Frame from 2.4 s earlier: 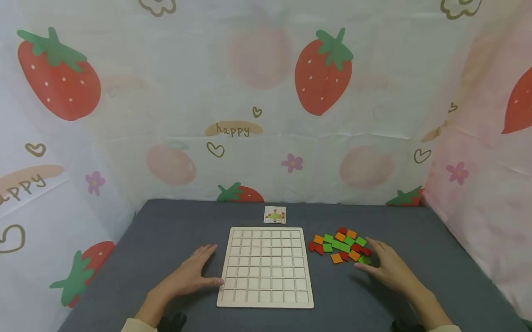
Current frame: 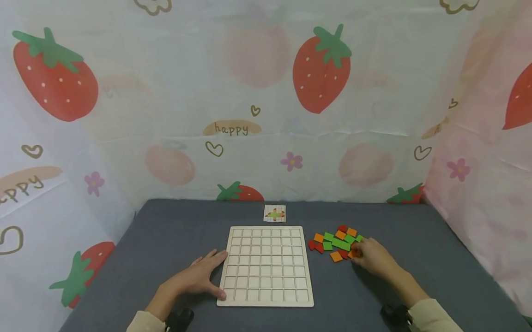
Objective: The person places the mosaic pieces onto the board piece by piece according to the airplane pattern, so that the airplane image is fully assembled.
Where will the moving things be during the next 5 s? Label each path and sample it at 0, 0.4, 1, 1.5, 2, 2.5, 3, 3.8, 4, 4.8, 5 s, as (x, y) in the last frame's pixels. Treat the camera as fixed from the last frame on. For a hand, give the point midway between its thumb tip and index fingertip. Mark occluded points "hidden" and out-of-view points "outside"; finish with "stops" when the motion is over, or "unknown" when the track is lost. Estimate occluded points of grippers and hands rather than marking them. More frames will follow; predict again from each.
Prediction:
orange square tile: (352, 255) (352, 254) (341, 252) (327, 250) (315, 250) (306, 251) (300, 256) stops
right hand: (342, 251) (341, 250) (331, 247) (320, 245) (308, 245) (299, 246) (293, 251) (291, 254) (291, 254) (295, 249) (303, 247)

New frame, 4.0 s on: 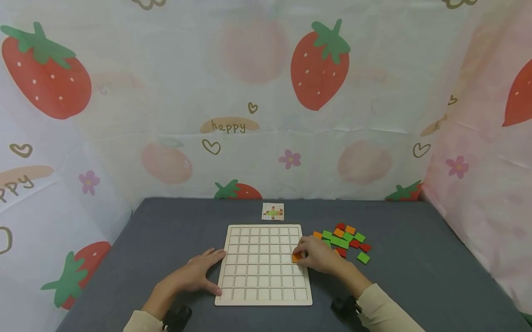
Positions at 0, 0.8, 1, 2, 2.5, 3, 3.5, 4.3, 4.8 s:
right hand: (289, 252) (294, 247) (302, 245) (340, 236) (352, 241) (352, 243) stops

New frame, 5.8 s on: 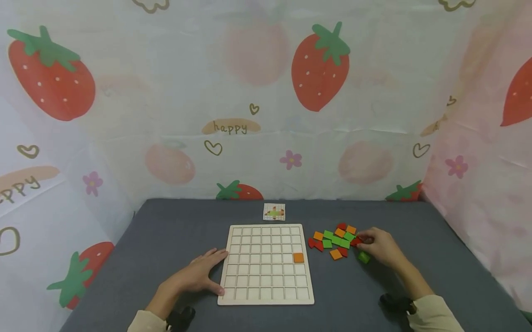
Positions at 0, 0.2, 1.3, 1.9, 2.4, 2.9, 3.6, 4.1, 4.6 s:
red quarter-circle tile: (357, 242) (354, 241) (321, 237) (308, 241) (300, 246) stops
right hand: (347, 237) (343, 236) (313, 233) (300, 236) (292, 241) (289, 242) (288, 242) (296, 235) (320, 229)

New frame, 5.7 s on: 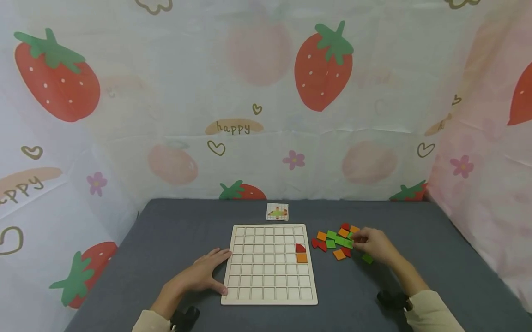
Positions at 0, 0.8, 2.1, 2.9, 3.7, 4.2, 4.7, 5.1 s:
right hand: (342, 238) (336, 247) (338, 252) stops

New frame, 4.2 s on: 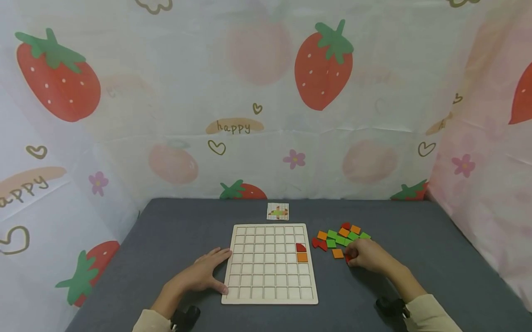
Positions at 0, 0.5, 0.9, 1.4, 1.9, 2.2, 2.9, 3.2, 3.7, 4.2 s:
red quarter-circle tile: (348, 258) (348, 258) (348, 257) (346, 256) (340, 253) (336, 252) (326, 254) (321, 254) (314, 256) (305, 260)
right hand: (337, 254) (337, 254) (336, 254) (335, 253) (330, 250) (326, 250) (315, 249) (311, 250) (304, 253) (296, 255)

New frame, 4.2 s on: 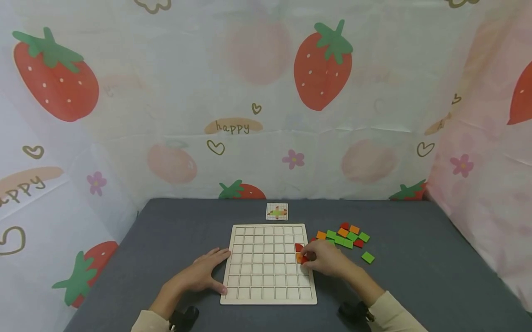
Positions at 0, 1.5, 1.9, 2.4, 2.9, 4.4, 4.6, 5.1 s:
right hand: (295, 255) (295, 262) (296, 262) (297, 262) (296, 262) (318, 244) (321, 244) (325, 249)

